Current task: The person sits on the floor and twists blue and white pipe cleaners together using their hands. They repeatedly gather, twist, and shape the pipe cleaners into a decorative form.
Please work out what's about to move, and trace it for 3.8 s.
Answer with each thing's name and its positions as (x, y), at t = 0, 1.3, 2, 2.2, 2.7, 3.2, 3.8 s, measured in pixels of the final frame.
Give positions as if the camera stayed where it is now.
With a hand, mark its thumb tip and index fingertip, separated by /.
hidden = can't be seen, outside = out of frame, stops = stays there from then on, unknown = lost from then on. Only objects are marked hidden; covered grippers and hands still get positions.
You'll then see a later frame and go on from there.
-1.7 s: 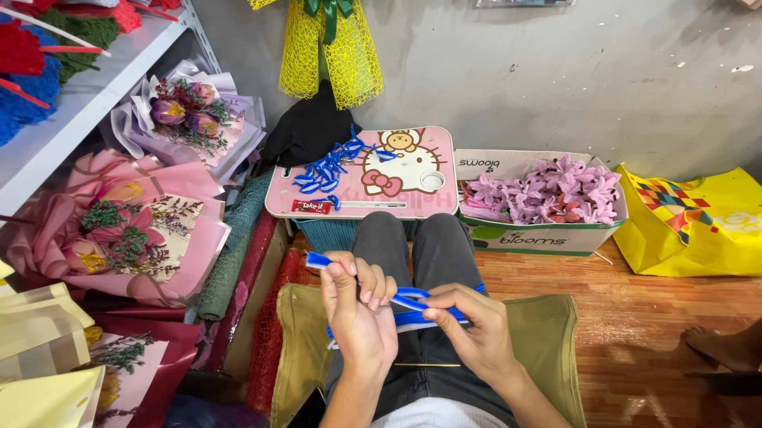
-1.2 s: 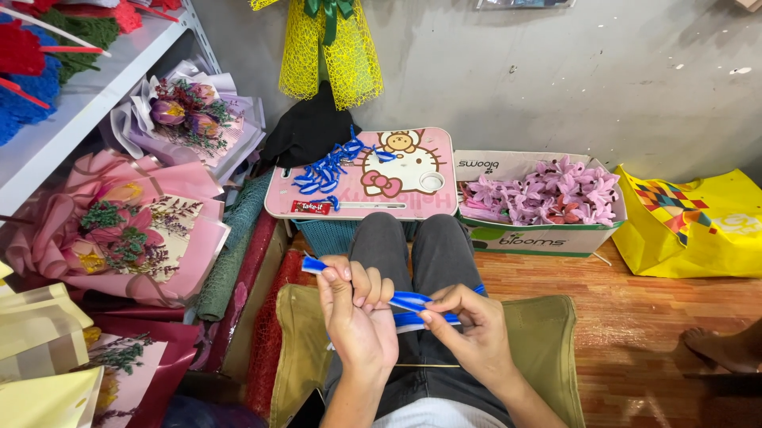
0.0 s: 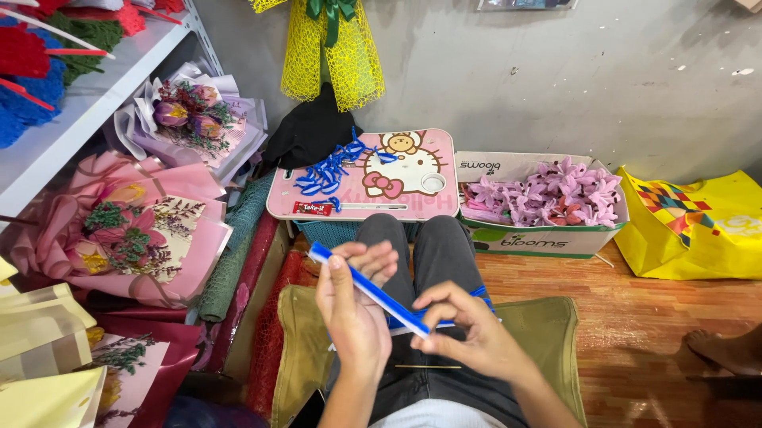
small bunch of blue and white pipe cleaners: (370, 290) (434, 275) (441, 266) (441, 269) (429, 280) (425, 292) (423, 294)
left hand: (335, 258)/(362, 248) (436, 265)/(458, 254) (446, 270)/(463, 264) (447, 271)/(462, 267) (412, 279)/(431, 293) (418, 290)/(437, 306) (406, 274)/(415, 299)
right hand: (419, 342)/(417, 309) (434, 300)/(443, 302) (442, 289)/(442, 289) (442, 291)/(440, 287) (448, 293)/(449, 285) (448, 288)/(440, 288) (445, 314)/(447, 327)

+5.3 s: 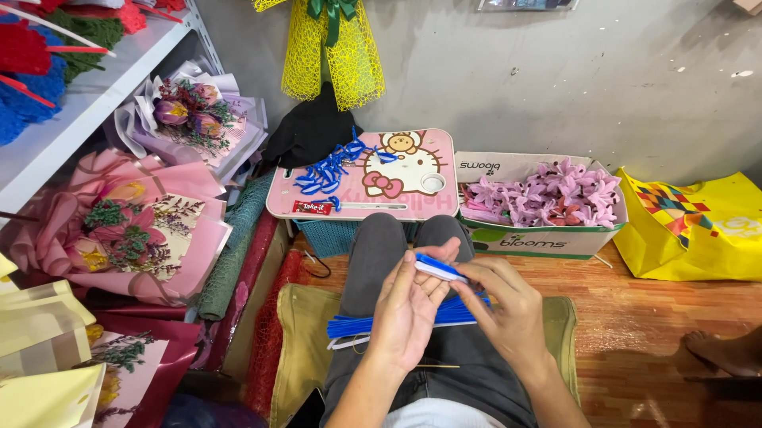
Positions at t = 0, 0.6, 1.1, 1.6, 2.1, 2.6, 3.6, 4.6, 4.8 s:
small bunch of blue and white pipe cleaners: (441, 270) (438, 271) (435, 266) (431, 262) (399, 267) (399, 276) (406, 286) stops
left hand: (410, 255)/(441, 254) (444, 271)/(434, 266) (447, 271)/(457, 262) (442, 260)/(449, 258) (398, 259)/(406, 260) (399, 272)/(405, 271) (410, 278)/(414, 283) stops
right hand: (457, 283)/(454, 268) (457, 285)/(456, 278) (456, 281)/(454, 273) (459, 272)/(456, 268) (427, 315)/(427, 313) (429, 312)/(433, 312) (430, 312)/(422, 299) stops

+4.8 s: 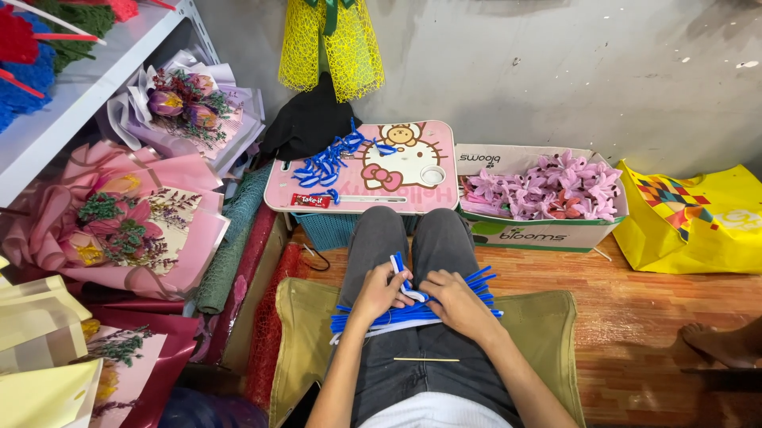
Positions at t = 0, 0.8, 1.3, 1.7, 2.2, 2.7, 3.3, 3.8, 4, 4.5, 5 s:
small bunch of blue and white pipe cleaners: (404, 278) (405, 285) (399, 291) (424, 280) (440, 280) (455, 280) (310, 246) (306, 254) (310, 251) (373, 252) (388, 259)
single blue pipe cleaner: hidden (439, 298) (492, 274) (462, 265) (425, 316) (431, 320) (349, 248) (342, 259) (346, 258) (386, 283) (402, 283)
left hand: (407, 271)/(412, 278) (409, 276)/(412, 283) (403, 285)/(403, 284) (431, 277)/(433, 279) (449, 278)/(449, 281) (467, 288)/(453, 289) (308, 244)/(331, 239) (309, 254)/(330, 247) (317, 251)/(338, 248) (379, 245)/(393, 268) (395, 251)/(409, 268)
right hand: (428, 303)/(419, 296) (430, 304)/(436, 311) (493, 277)/(489, 278) (504, 267)/(494, 256) (448, 311)/(453, 305) (450, 295)/(464, 299) (439, 291)/(419, 284) (402, 327)/(408, 327) (403, 312)/(413, 317) (497, 255)/(492, 259) (511, 250)/(504, 254)

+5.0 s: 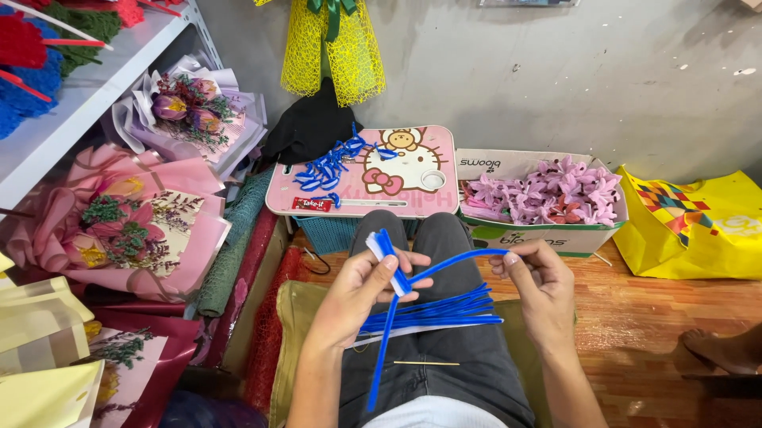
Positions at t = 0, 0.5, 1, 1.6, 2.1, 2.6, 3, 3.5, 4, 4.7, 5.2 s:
small bunch of blue and white pipe cleaners: (388, 263) (404, 274) (412, 277) (311, 246) (287, 258) (291, 259) (286, 257) (308, 242) (305, 239) (410, 264) (429, 258)
single blue pipe cleaner: (402, 287) (411, 300) (414, 302) (344, 257) (331, 272) (333, 273) (330, 272) (338, 259) (357, 292) (458, 350) (508, 341)
left hand: (395, 255)/(409, 272) (415, 268)/(422, 287) (421, 274)/(421, 294) (302, 242)/(328, 249) (279, 255)/(309, 260) (284, 257)/(312, 261) (278, 255)/(306, 261) (300, 237)/(324, 243) (302, 232)/(315, 237) (413, 255)/(427, 268) (452, 269)/(459, 267)
right hand: (510, 255)/(503, 259) (514, 254)/(507, 258) (517, 251)/(512, 254) (434, 310)/(430, 309) (404, 324)/(408, 328) (402, 317)/(403, 321) (401, 324)/(397, 323) (404, 331)/(401, 339) (412, 347)/(417, 356) (440, 312)/(429, 303) (464, 299)/(459, 290)

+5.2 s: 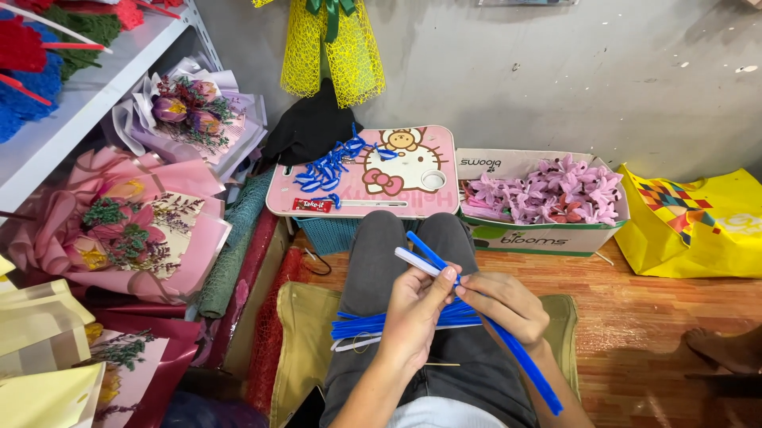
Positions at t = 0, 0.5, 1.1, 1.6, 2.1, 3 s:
small bunch of blue and white pipe cleaners: (429, 259) (423, 267) (425, 315) (448, 330) (408, 260) (418, 266)
single blue pipe cleaner: (508, 342) (510, 342) (471, 286) (467, 283) (477, 305) (515, 330)
left hand: (452, 270)/(459, 268) (447, 276)/(450, 269) (446, 298)/(465, 316) (463, 320)/(483, 331) (439, 268)/(433, 264) (450, 274)/(445, 268)
right hand: (464, 300)/(459, 291) (460, 301)/(460, 295) (456, 304)/(461, 301) (462, 321)/(433, 291) (456, 296)/(456, 296) (455, 288)/(461, 287)

